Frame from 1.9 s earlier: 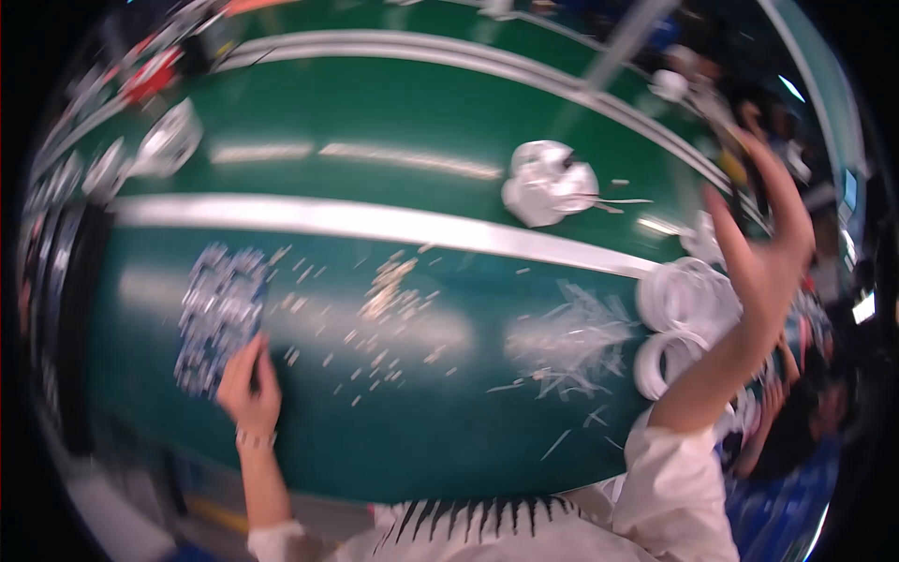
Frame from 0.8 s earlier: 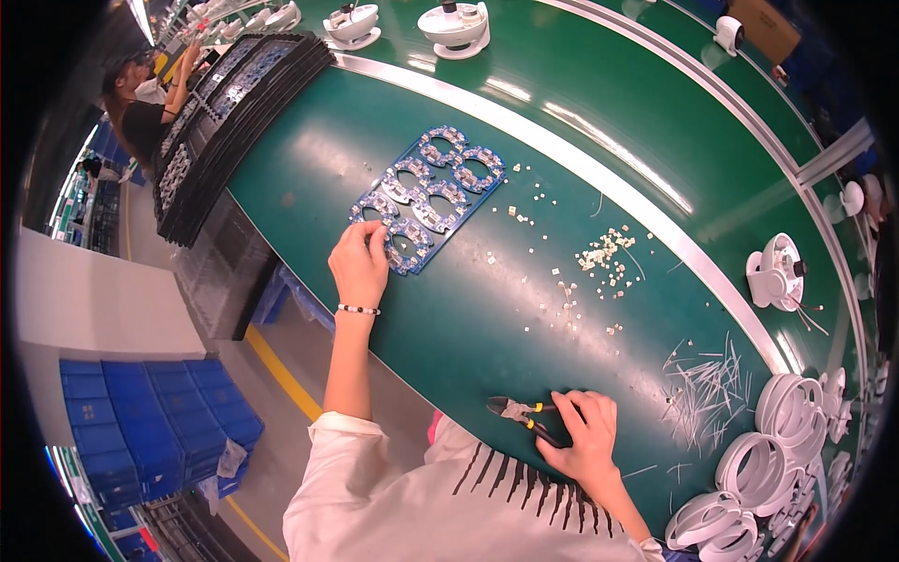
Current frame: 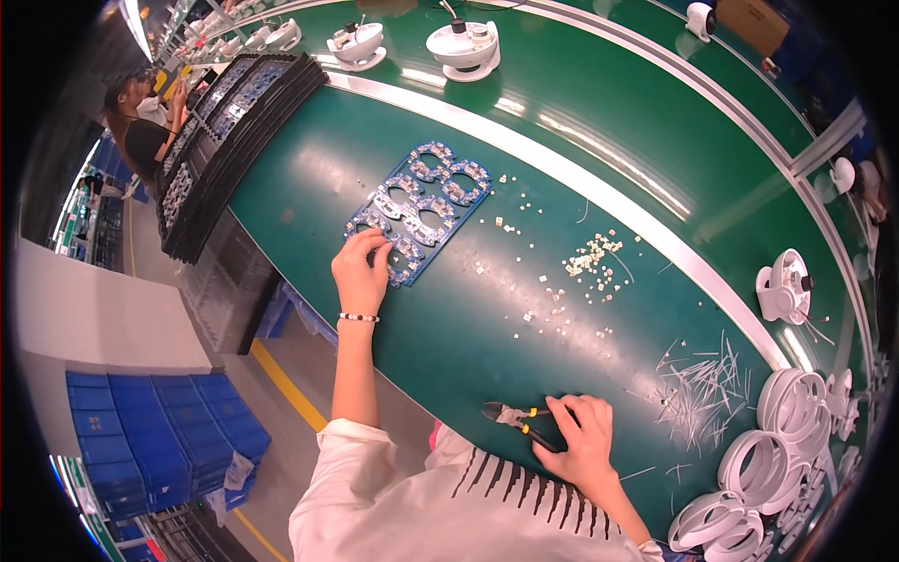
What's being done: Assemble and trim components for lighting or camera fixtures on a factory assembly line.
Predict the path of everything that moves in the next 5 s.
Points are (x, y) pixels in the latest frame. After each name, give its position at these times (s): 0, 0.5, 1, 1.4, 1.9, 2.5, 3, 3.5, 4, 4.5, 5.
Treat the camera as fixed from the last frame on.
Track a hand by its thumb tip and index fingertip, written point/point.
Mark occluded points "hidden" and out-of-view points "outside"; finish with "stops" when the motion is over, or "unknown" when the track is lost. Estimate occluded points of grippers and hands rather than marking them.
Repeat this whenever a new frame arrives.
black and yellow cutting pliers: (523, 420) (522, 421) (523, 420) (524, 419) (523, 419) (523, 419) (525, 417) (524, 419) (521, 419) (523, 420) (555, 413)
left hand: (387, 243)/(382, 238) (380, 243)/(380, 242) (414, 257)/(421, 247) (364, 188)/(362, 181) (385, 190)/(376, 184) (372, 187)/(368, 186) (388, 178)/(389, 167) (385, 185)/(381, 182) (394, 185)/(389, 182) (392, 183)/(391, 180) (445, 219)/(448, 230)

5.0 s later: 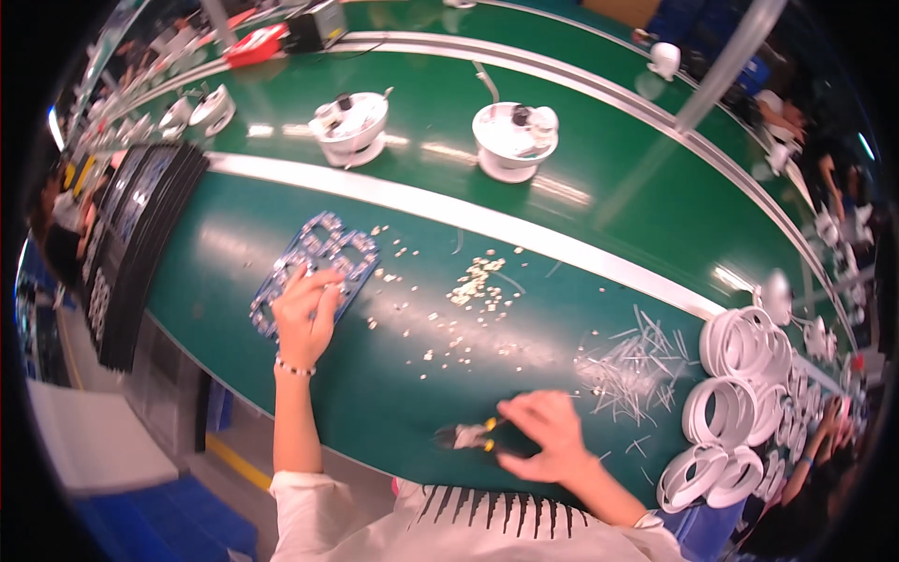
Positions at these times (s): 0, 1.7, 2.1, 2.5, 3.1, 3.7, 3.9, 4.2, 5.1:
black and yellow cutting pliers: (485, 436) (579, 78) (489, 126) (504, 132) (543, 131) (598, 110) (600, 158) (605, 166) (614, 194)
white camera housing with wires: (351, 129) (351, 129) (351, 129) (351, 129) (351, 129) (509, 152) (520, 158) (528, 163) (568, 186)
left hand: (329, 283)/(336, 292) (322, 283)/(329, 287) (321, 287)/(328, 290) (331, 288)/(335, 291) (329, 288)/(335, 291) (546, 188)/(548, 173) (538, 163)/(536, 166) (546, 159)/(542, 164) (596, 172)/(585, 177)
right hand: (511, 442)/(509, 403) (621, 86)/(596, 62) (521, 103)/(505, 95) (534, 108)/(524, 103) (579, 111)/(567, 110) (645, 122)/(636, 108) (642, 165)/(630, 147) (647, 172)/(638, 157) (647, 194)/(644, 184)

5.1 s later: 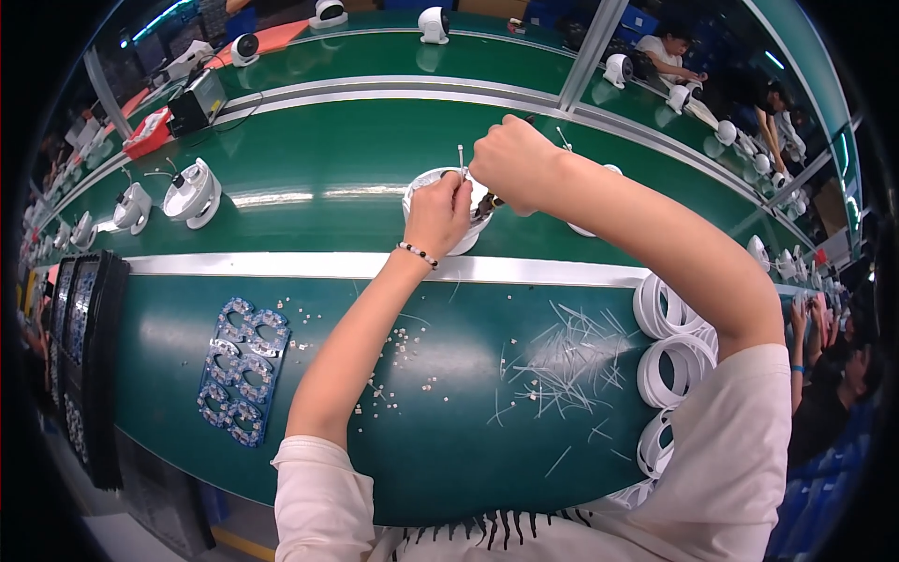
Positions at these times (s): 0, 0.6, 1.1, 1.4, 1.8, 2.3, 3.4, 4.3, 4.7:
blue circuit board panel: (243, 370) (243, 370) (243, 370) (243, 370) (243, 370) (243, 370) (252, 359) stops
black and yellow cutting pliers: (489, 202) (581, 128) (550, 386) (489, 415) (517, 406) (481, 426) (475, 429) (470, 432) (468, 433)
white camera housing with wires: (444, 208) (471, 182) (534, 203) stops
left hand: (468, 185)/(460, 193) (523, 171)/(518, 172) (375, 309)/(374, 288) (371, 337)/(360, 307) (362, 381)/(353, 353) (179, 387)/(178, 380) (204, 388)/(204, 389) stops
right hand: (524, 190)/(517, 182) (614, 154)/(617, 123) (532, 406)/(545, 371) (482, 433)/(489, 397) (502, 422)/(508, 389) (491, 430)/(479, 405) (486, 434)/(478, 406) stops

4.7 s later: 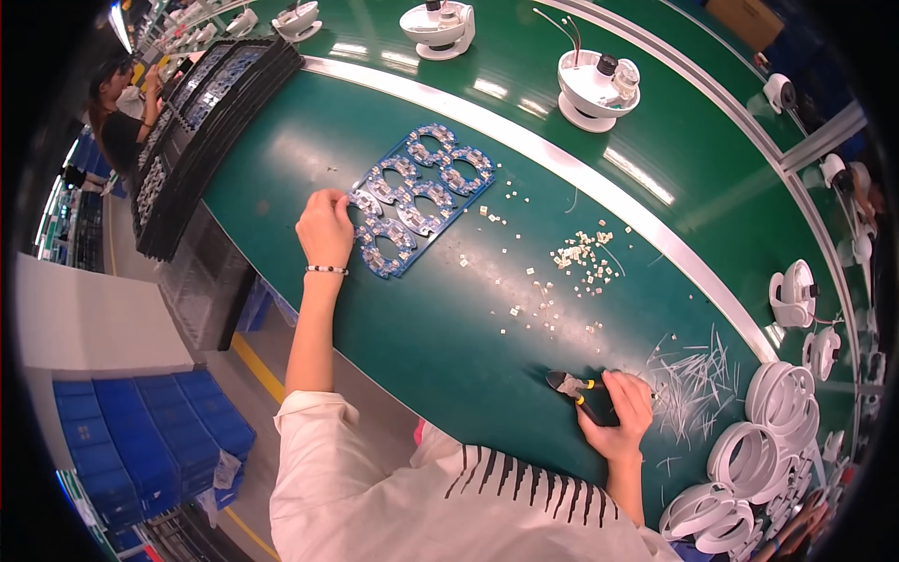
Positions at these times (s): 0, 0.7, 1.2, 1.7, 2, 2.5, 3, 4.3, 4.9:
blue circuit board panel: (420, 200) (413, 193) (413, 193) (413, 193) (418, 199) (379, 201) (163, 151) (162, 122) (142, 128)
black and yellow cutting pliers: (584, 392) (692, 114) (638, 84) (697, 70) (769, 215) (611, 425) (455, 371) (428, 364) (414, 369)
left hand: (341, 197)/(338, 199) (452, 207)/(461, 199) (455, 218)/(465, 206) (442, 210)/(453, 199) (381, 167)/(357, 149) (340, 191)/(342, 189) (162, 167)/(155, 173) (162, 148)/(145, 146) (159, 140)/(154, 133)
right hand: (589, 404)/(606, 375) (721, 158)/(729, 113) (659, 85)/(656, 77) (732, 89)/(725, 73) (766, 252)/(796, 202) (589, 440)/(611, 397) (465, 399)/(438, 386) (440, 381)/(408, 374) (425, 390)/(389, 380)

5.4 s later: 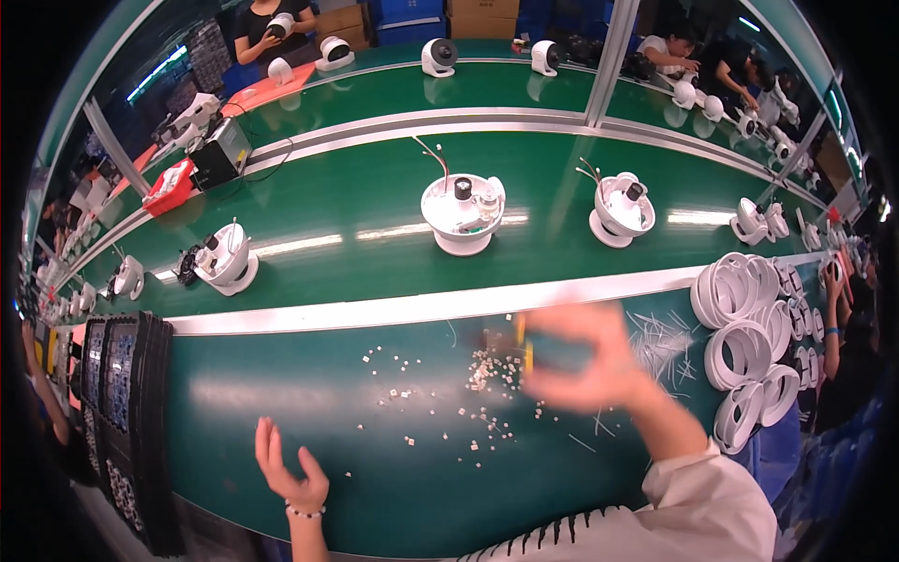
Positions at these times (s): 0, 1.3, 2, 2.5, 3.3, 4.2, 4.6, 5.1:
black and yellow cutting pliers: (523, 346) (536, 138) (303, 189) (323, 209) (351, 185) (548, 448) (546, 452) (555, 445)
left hand: (298, 448)/(276, 428) (284, 419)/(257, 396) (302, 407)/(279, 386) (370, 433)/(345, 429) (360, 431)/(345, 418) (372, 458)/(323, 447) (473, 420)/(415, 397) (420, 386)/(403, 367)
right hand: (530, 367)/(520, 310) (565, 135)/(553, 122) (326, 160)/(309, 154) (319, 189)/(322, 184) (360, 156)/(361, 155) (560, 472)/(531, 451) (563, 471)/(528, 458) (572, 461)/(533, 456)

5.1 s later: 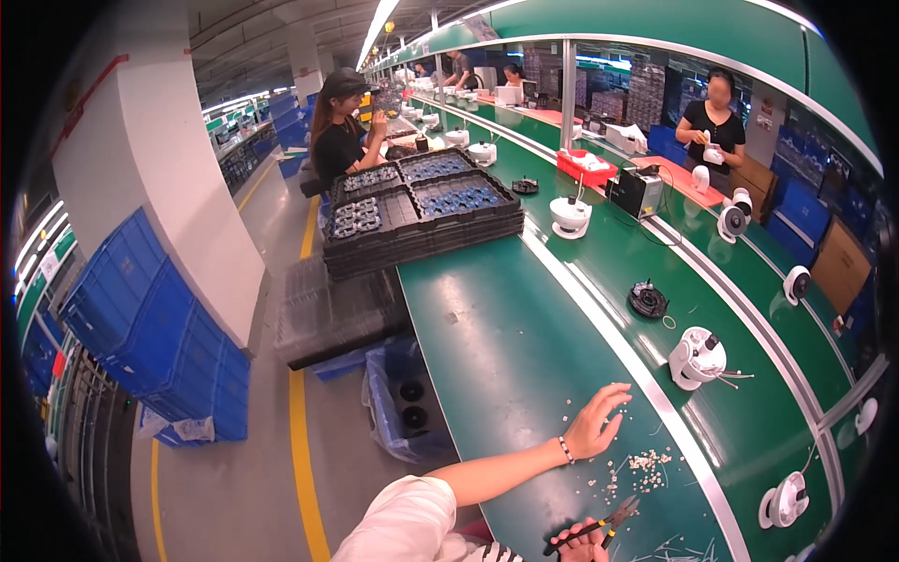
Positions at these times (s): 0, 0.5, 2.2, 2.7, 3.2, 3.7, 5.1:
black and yellow cutting pliers: (605, 527) (603, 524) (607, 504) (598, 517) (623, 524) (628, 524) outside
round black plastic disc: (648, 299) (648, 299) (648, 299) (648, 299) (648, 299) (716, 385) (688, 451)
left hand: (615, 415)/(627, 396) (596, 402)/(604, 408) (567, 384)/(581, 384) (555, 383)/(568, 386) (626, 388)/(633, 391) (697, 397)/(711, 366) (657, 427)/(669, 417)
right hand: (598, 544)/(586, 520) (597, 544)/(582, 519) (602, 512)/(587, 491) (591, 519)/(579, 500) (603, 532)/(598, 506) (605, 533)/(599, 509) outside

